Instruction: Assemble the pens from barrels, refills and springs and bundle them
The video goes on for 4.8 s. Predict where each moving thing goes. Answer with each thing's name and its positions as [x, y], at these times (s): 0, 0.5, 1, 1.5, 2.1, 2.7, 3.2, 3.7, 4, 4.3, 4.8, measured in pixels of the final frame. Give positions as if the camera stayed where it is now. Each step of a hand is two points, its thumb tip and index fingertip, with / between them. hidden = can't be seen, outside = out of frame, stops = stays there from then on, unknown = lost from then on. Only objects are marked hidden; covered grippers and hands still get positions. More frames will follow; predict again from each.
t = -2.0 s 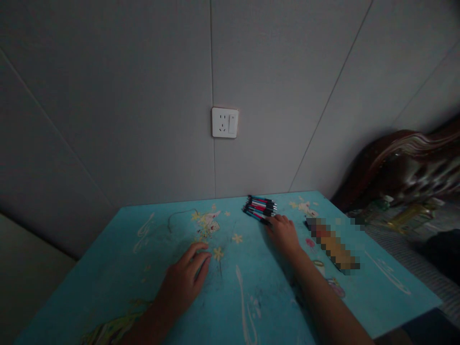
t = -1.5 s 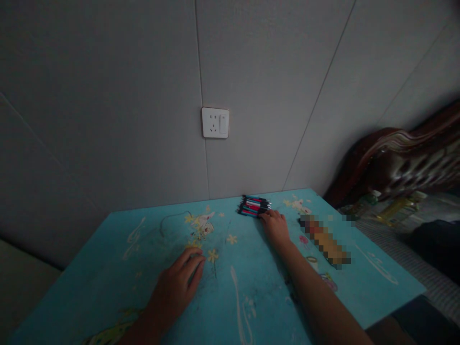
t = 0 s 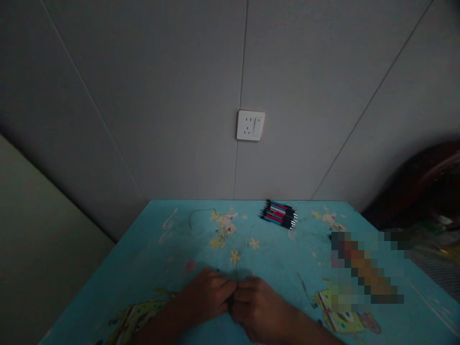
left hand: [232, 301]/[229, 297] [229, 293]/[225, 304] [218, 287]/[226, 296] [221, 284]/[227, 293] [230, 305]/[227, 314] [234, 311]/[227, 313] stops
right hand: [237, 317]/[241, 321] [228, 332]/[241, 333] [229, 329]/[239, 331] [236, 322]/[231, 323] [244, 308]/[247, 312] [246, 306]/[245, 314] [249, 304]/[246, 312] [249, 306]/[245, 313] [248, 306]/[246, 313] [247, 306]/[247, 313] [286, 234]/[281, 226]

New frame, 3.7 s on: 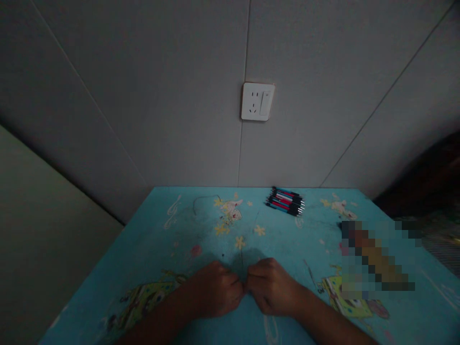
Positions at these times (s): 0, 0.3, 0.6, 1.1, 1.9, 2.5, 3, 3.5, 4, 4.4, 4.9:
blue pen barrel with black clicker: [280, 208] [280, 208] [280, 208] [280, 208] [279, 210] [277, 210] [237, 256] [232, 260] [230, 259] stops
black pen grip section: [293, 213] [293, 213] [293, 213] [292, 213] [291, 214] [271, 232] [243, 256] [239, 259] [240, 258] [239, 254] [239, 253]
left hand: [239, 292]/[232, 295] [239, 292]/[233, 295] [239, 292]/[233, 295] [238, 290]/[232, 292] [238, 289]/[232, 292] [239, 281]/[235, 287] [238, 267]/[242, 255] [232, 265]/[237, 260] [230, 266]/[234, 256] [231, 261]/[235, 254] [232, 260]/[234, 257]
right hand: [254, 290]/[250, 295] [253, 289]/[251, 296] [252, 289]/[252, 296] [293, 221]/[287, 213] [297, 219]/[296, 214] [292, 219]/[291, 218] [250, 257]/[244, 257] [245, 261]/[252, 267] [248, 259]/[249, 263] [250, 258]/[247, 255] [250, 258]/[244, 256]

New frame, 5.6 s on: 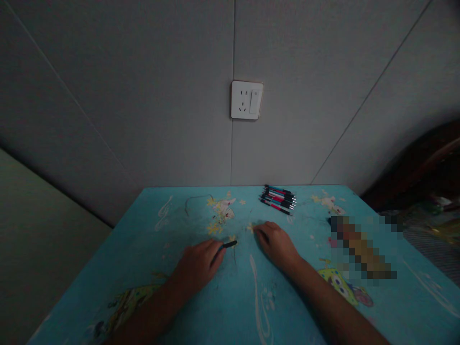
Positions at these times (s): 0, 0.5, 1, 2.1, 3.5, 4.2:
blue pen barrel with black clicker: [219, 249] [224, 260] [224, 258] [224, 255] [223, 253] [219, 253]
black pen grip section: [230, 244] [234, 258] [237, 257] [235, 254] [239, 249] [248, 244]
left hand: [223, 252]/[225, 249] [231, 261]/[228, 260] [229, 262]/[227, 263] [228, 260]/[232, 252] [228, 256]/[230, 258] [225, 254]/[223, 257]
right hand: [258, 232]/[255, 232] [241, 257]/[239, 262] [239, 262]/[235, 259] [241, 259]/[235, 255] [245, 255]/[238, 253] [246, 249]/[242, 247]

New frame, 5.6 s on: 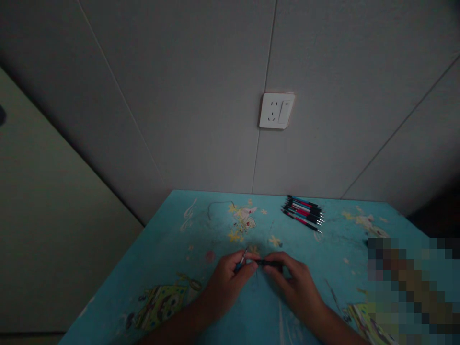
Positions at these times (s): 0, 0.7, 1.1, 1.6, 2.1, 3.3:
black pen grip section: [270, 263] [271, 270] [270, 270] [269, 266] [289, 235] [284, 245]
thin white pen refill: [244, 258] [247, 262] [246, 264] [245, 264] [239, 243] [249, 252]
left hand: [256, 263]/[261, 259] [259, 268]/[265, 265] [259, 270]/[265, 264] [257, 264]/[262, 261] [242, 246]/[247, 246] [245, 258]/[249, 259]
right hand: [267, 269]/[264, 263] [265, 274]/[264, 269] [265, 274]/[264, 270] [264, 273]/[259, 264] [289, 239]/[286, 234] [294, 237]/[291, 237]

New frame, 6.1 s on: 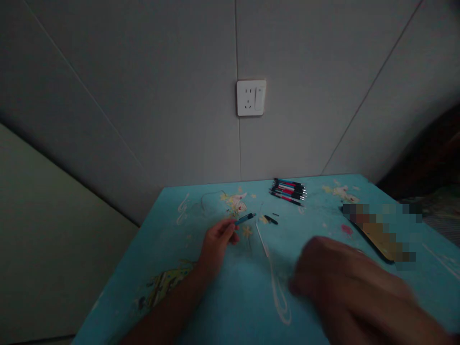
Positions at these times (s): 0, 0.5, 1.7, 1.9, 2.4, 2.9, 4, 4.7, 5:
blue pen barrel with black clicker: [244, 219] [253, 233] [256, 237] [259, 237] [250, 231] [244, 235] [218, 231] stops
thin white pen refill: [260, 236] [260, 236] [260, 236] [260, 236] [260, 236] [260, 236] [254, 228] [248, 229] [242, 226]
left hand: [234, 224]/[236, 222] [248, 239]/[252, 234] [250, 245]/[252, 253] [253, 252]/[254, 259] [238, 232]/[239, 228] [239, 231]/[240, 223] [221, 221]/[219, 208] [224, 228]/[225, 222] [235, 234]/[240, 228]
right hand: [306, 267]/[291, 260] [259, 233]/[258, 232] [257, 239]/[256, 230] [258, 238]/[260, 223] [257, 239]/[263, 236] [250, 255]/[250, 253] [264, 242]/[263, 245] [261, 238]/[256, 236] [268, 218]/[264, 216]

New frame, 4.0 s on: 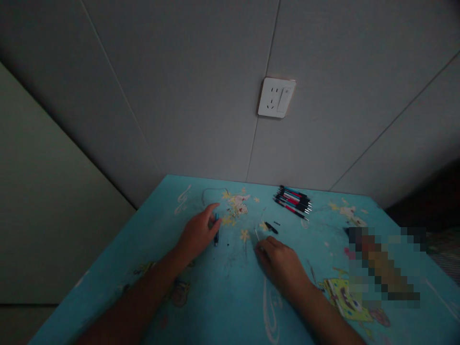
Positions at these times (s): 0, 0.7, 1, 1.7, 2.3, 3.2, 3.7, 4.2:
black pen grip section: [272, 228] [272, 228] [271, 227] [268, 226] [259, 228] [259, 228] [258, 228] [255, 225]
left hand: [220, 220]/[220, 205] [222, 227]/[224, 221] [232, 236]/[239, 230] [245, 252]/[254, 247] [241, 251]/[247, 246] stops
right hand: [261, 250]/[259, 252] [258, 244]/[253, 241] [269, 225]/[265, 222] [267, 229]/[267, 226] [277, 226]/[276, 224] [284, 225]/[287, 228] [259, 237]/[256, 233] [253, 234]/[253, 230]

